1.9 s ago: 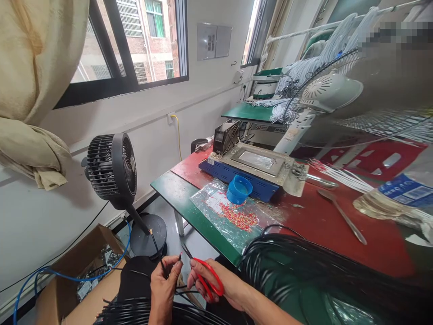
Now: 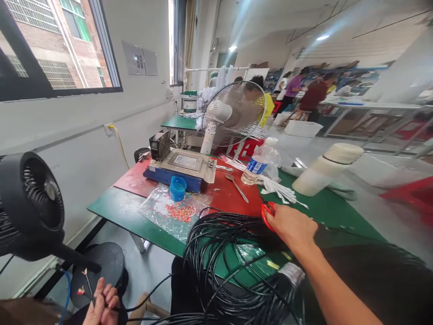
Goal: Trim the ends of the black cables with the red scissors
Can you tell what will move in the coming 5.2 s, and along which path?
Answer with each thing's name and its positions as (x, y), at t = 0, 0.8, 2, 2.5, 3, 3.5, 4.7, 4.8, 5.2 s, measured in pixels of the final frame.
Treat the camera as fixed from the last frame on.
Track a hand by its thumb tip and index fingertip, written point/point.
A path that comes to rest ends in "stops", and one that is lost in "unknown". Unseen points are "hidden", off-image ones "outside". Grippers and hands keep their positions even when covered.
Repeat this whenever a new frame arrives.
red-handled scissors: (268, 214) (158, 271) (151, 293) (154, 274) stops
black cable: (118, 309) (133, 306) (119, 324) (126, 320) (131, 317) stops
left hand: (106, 285)/(104, 278) (143, 289)/(149, 292) (127, 281)/(129, 287) (131, 284)/(134, 278) (140, 285)/(144, 287) (138, 283)/(146, 287) (138, 280)/(143, 282) (139, 281)/(144, 283) (139, 286)/(144, 293)
right hand: (263, 207)/(269, 218) (141, 286)/(146, 288) (137, 299)/(159, 292) (137, 276)/(147, 293) (138, 281)/(148, 291) (139, 272)/(148, 287) (140, 268)/(148, 290) (140, 267)/(148, 291) (139, 274)/(150, 291)

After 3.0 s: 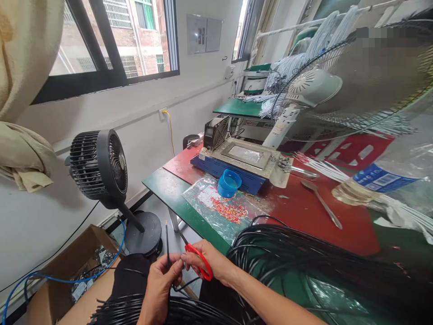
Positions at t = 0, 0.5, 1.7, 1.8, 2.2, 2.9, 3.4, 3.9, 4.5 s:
left hand: (181, 260)/(184, 263) (180, 257)/(186, 264) (180, 255)/(184, 258) (181, 256)/(184, 260) (180, 260)/(184, 268) (179, 260)/(180, 267) (180, 260)/(183, 267) (181, 260)/(183, 266) (184, 275)/(184, 281)
right hand: (181, 256)/(188, 268) (183, 249)/(189, 266) (184, 246)/(188, 268) (184, 245)/(188, 268) (182, 250)/(190, 270) (182, 252)/(189, 270) (183, 250)/(189, 269) (183, 247)/(187, 265) (182, 267)/(192, 276)

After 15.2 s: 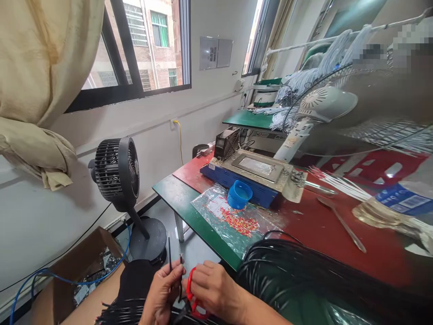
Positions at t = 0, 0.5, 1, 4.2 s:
red-handled scissors: (193, 294) (199, 289) (200, 288) (215, 263)
right hand: (187, 293)/(189, 290) (184, 285)/(192, 301) (185, 281)/(187, 302) (199, 257)/(202, 265)

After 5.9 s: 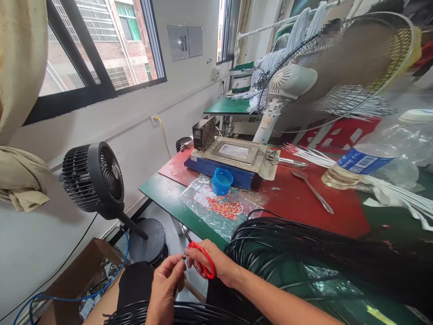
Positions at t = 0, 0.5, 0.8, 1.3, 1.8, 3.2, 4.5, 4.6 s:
red-handled scissors: (200, 257) (200, 259) (201, 261) (200, 261) (199, 259) (202, 266) (201, 260) (200, 262)
black cable: (181, 275) (184, 268) (184, 268) (183, 267) (184, 266) (185, 275) (183, 266) (183, 266)
left hand: (183, 260)/(187, 259) (183, 259)/(190, 268) (182, 261)/(189, 270) (181, 258)/(187, 260) (182, 259)/(187, 259) (184, 266)/(189, 276) (181, 261)/(187, 267) (180, 261)/(186, 266)
right hand: (186, 249)/(189, 267) (186, 253)/(190, 270) (186, 253)/(191, 274) (185, 257)/(190, 270) (185, 255)/(191, 268) (186, 264)/(194, 278) (186, 256)/(192, 269) (185, 260)/(191, 270)

